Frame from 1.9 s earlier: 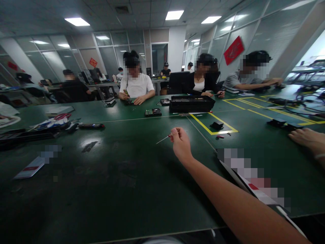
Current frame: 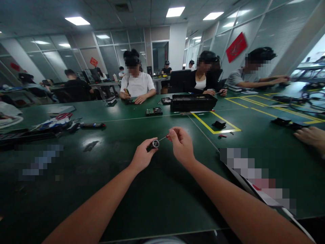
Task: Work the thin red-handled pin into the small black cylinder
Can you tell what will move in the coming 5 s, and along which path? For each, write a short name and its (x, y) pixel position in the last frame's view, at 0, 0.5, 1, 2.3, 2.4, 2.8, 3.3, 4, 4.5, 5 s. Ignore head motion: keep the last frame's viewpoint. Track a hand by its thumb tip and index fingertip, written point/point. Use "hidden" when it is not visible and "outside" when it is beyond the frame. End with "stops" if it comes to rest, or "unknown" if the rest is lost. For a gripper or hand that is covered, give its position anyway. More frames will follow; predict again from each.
right hand: (171, 130)/(169, 132) (171, 130)/(170, 133) (169, 134)/(165, 137) (156, 132)/(157, 134) (157, 131)/(157, 131) (164, 134)/(161, 133) (167, 133)/(165, 131) (177, 126)/(174, 130) (169, 130)/(168, 134) (171, 129)/(170, 130)

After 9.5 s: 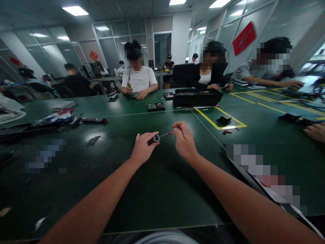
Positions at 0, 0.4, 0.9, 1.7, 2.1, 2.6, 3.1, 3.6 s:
thin red-handled pin: (170, 133) (170, 133) (173, 133) (176, 129) (174, 129) (173, 127) (173, 134) (173, 134)
small black cylinder: (154, 140) (155, 140) (155, 140) (155, 141) (157, 145) (153, 140) (161, 145) (156, 143)
left hand: (157, 143)/(159, 133) (158, 143)/(160, 133) (156, 142)/(159, 133) (158, 143)/(159, 133) (158, 146)/(162, 138) (156, 144)/(157, 135) (164, 149)/(165, 145) (161, 146)/(159, 145)
right hand: (176, 126)/(172, 128) (176, 125)/(174, 126) (182, 123)/(180, 128) (180, 121)/(177, 125) (176, 123)/(173, 124) (171, 127)/(168, 122) (164, 132)/(162, 129) (163, 132)/(163, 130)

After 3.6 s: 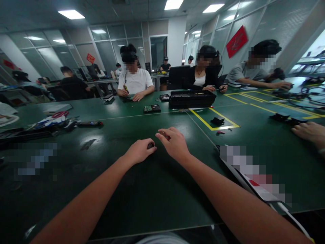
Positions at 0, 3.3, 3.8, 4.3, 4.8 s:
small black cylinder: hidden hidden hidden (39, 164) (135, 136)

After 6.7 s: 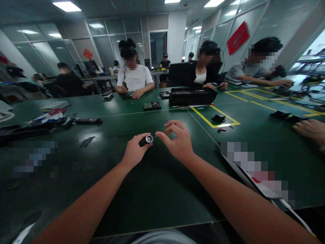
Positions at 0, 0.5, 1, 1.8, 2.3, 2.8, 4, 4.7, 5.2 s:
thin red-handled pin: (164, 134) (159, 136) (161, 136) (163, 132) (161, 132) (161, 135) (169, 130) (166, 125) hidden
small black cylinder: (146, 140) (146, 141) (148, 142) (147, 140) (147, 140) (146, 140) (149, 141) (149, 141) (159, 146)
small round metal insert: hidden hidden hidden hidden hidden hidden (154, 141) (164, 149) (164, 148)
left hand: (151, 143)/(151, 134) (150, 144)/(151, 134) (151, 144)/(152, 135) (150, 142)/(152, 133) (150, 142)/(152, 133) (150, 142)/(151, 133) (150, 143)/(154, 134) (151, 144)/(154, 134) (163, 151)/(164, 145)
right hand: (157, 133)/(164, 135) (160, 131)/(159, 134) (164, 129)/(158, 125) (169, 124)/(166, 127) (164, 127)/(163, 129) (164, 130)/(159, 128) (176, 121)/(173, 127) (167, 125)/(166, 120) (167, 125)/(165, 120)

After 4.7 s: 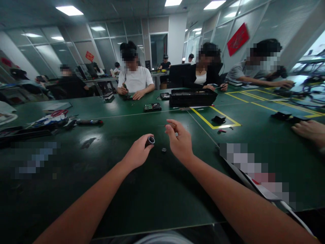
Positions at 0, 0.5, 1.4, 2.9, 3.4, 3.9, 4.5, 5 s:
thin red-handled pin: (167, 126) hidden hidden hidden hidden hidden hidden (165, 135)
small black cylinder: (150, 142) (159, 147) (113, 138) hidden hidden hidden hidden hidden
small black cylinder: hidden hidden hidden hidden hidden hidden (135, 135) (151, 144)
small round metal insert: (164, 150) (164, 149) (117, 132) hidden hidden hidden hidden hidden
left hand: (152, 145)/(154, 136) (163, 152)/(164, 146) (114, 132)/(119, 131) unknown
right hand: (167, 126)/(166, 121) (167, 126)/(165, 121) (167, 126)/(165, 122) (167, 126)/(165, 123) (169, 124)/(167, 123) (168, 127)/(165, 122) (153, 127)/(159, 131) (166, 123)/(167, 131)

